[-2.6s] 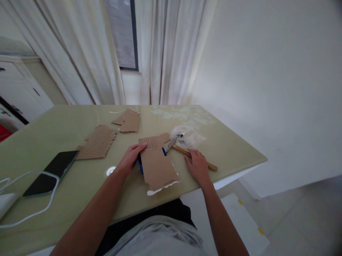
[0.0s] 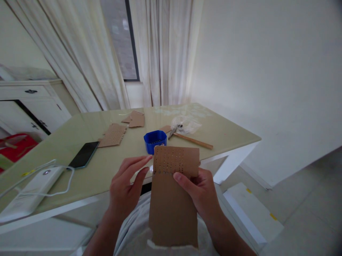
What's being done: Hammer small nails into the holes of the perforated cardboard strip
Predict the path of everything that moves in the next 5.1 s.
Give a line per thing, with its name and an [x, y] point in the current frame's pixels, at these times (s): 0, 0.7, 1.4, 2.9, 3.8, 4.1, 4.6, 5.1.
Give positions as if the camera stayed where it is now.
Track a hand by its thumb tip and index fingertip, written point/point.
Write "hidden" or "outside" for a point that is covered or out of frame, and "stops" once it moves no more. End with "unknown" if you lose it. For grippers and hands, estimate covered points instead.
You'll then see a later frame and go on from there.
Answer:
perforated cardboard strip: [174, 196] [177, 190] [172, 199] [165, 203] [166, 197] [166, 202] [166, 207] [167, 203]
small steel nail: hidden hidden hidden [153, 184] [113, 154] [111, 156] stops
left hand: [146, 169]/[152, 163] [130, 155]/[132, 155] [132, 155]/[132, 153] [142, 190]/[151, 195] [114, 152]/[115, 154] [142, 171]/[145, 167] [150, 179]/[155, 184] [150, 182]/[157, 181]
right hand: [175, 174]/[175, 178] [177, 171]/[177, 175] [176, 173]/[175, 173] [165, 180]/[169, 188] [166, 177]/[168, 180] [168, 179]/[166, 177] [165, 183]/[165, 181] [165, 182]/[167, 184]

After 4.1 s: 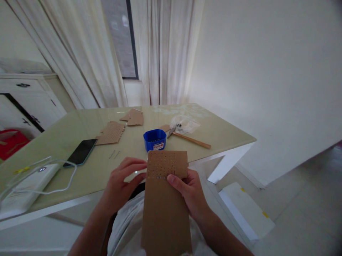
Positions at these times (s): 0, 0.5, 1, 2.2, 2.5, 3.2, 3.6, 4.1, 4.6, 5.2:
small steel nail: hidden [159, 185] [160, 181] [121, 159] [114, 156] [114, 156] [114, 156] hidden hidden hidden
small steel nail: hidden hidden hidden hidden hidden [159, 180] [156, 181] [111, 151] [111, 152] [112, 155]
left hand: [142, 170]/[145, 166] [151, 178]/[155, 182] [151, 180]/[157, 179] [133, 157]/[133, 154] [160, 179]/[162, 184] [153, 174]/[156, 171] [151, 187]/[157, 190] [113, 149]/[113, 149] [130, 158]/[130, 155] [158, 181]/[158, 184]
right hand: [169, 177]/[166, 176] [167, 181]/[166, 180] [166, 180]/[167, 182] [167, 178]/[168, 180] [168, 180]/[168, 181] [166, 179]/[168, 180] [163, 178]/[165, 180] [164, 177]/[166, 179] [167, 179]/[167, 179] [166, 184]/[166, 183]

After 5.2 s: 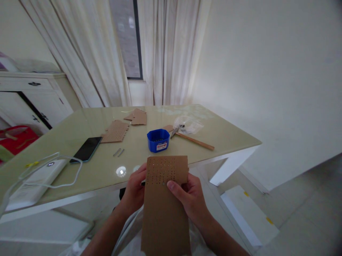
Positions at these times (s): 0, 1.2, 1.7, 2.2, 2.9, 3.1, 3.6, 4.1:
small steel nail: hidden [142, 162] [119, 151] hidden hidden hidden hidden hidden
small steel nail: hidden hidden hidden hidden hidden [164, 183] [164, 191] [115, 147]
left hand: [161, 179]/[161, 182] [136, 160]/[138, 162] [119, 150]/[118, 153] [156, 180]/[158, 179] [160, 182]/[155, 188] [156, 174]/[156, 169] [156, 191]/[163, 196] [114, 147]/[114, 146]
right hand: [169, 183]/[169, 181] [166, 176]/[169, 178] [170, 176]/[169, 176] [170, 180]/[168, 177] [168, 182]/[169, 182] [168, 180]/[170, 182] [166, 179]/[167, 181] [167, 177]/[166, 177]

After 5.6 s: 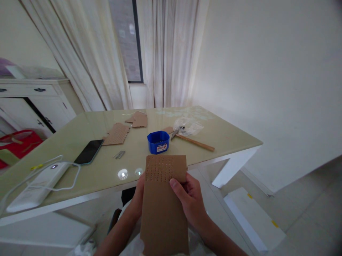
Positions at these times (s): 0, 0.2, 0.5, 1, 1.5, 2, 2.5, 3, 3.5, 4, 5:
perforated cardboard strip: [165, 203] [163, 204] [163, 202] [163, 203] [164, 203] [162, 202] [162, 202] [161, 204] [158, 205] [159, 204] [160, 203]
small steel nail: hidden hidden hidden [169, 183] [168, 187] [116, 149] [111, 152] [106, 155] stops
right hand: [171, 179]/[168, 179] [171, 180]/[167, 180] [170, 178]/[167, 179] [169, 179]/[168, 181] [170, 178]/[167, 180] [170, 178]/[167, 179] [171, 178]/[169, 179] [172, 180]/[170, 180] [171, 183]/[172, 186] stops

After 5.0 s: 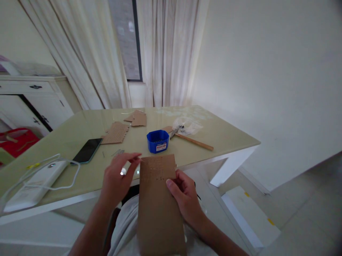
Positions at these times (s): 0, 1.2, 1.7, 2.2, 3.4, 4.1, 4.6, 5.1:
perforated cardboard strip: [160, 203] [167, 154] [164, 134] [164, 136] [162, 134] stops
small steel nail: [141, 158] hidden hidden [145, 128] [147, 131] [141, 131] [144, 133] [144, 132]
left hand: [135, 163]/[137, 160] [122, 133]/[118, 130] [124, 129]/[121, 126] [143, 127]/[143, 130] [146, 133]/[147, 127] [141, 130]/[144, 133] stops
right hand: [167, 180]/[169, 185] [175, 142]/[175, 149] [165, 126]/[168, 133] [164, 132]/[170, 136] [175, 132]/[177, 135] [171, 128]/[171, 129] [170, 126]/[164, 128] [170, 126]/[164, 127]

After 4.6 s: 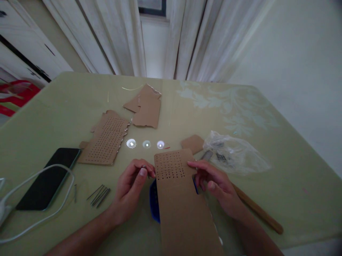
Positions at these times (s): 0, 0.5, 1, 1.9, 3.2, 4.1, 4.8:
small steel nail: [146, 171] [146, 172] [146, 171] [146, 172] [153, 179] [153, 179] [158, 181]
left hand: [143, 168]/[150, 175] [144, 169]/[150, 175] [143, 168]/[150, 173] [144, 168]/[151, 173] [153, 178]/[158, 178] [152, 178]/[157, 178] [153, 179]/[159, 180]
right hand: [210, 182]/[190, 165] [209, 183]/[190, 165] [208, 183]/[192, 163] [205, 184]/[190, 163] [205, 185]/[190, 163] [206, 186]/[190, 163] [210, 167]/[213, 164]

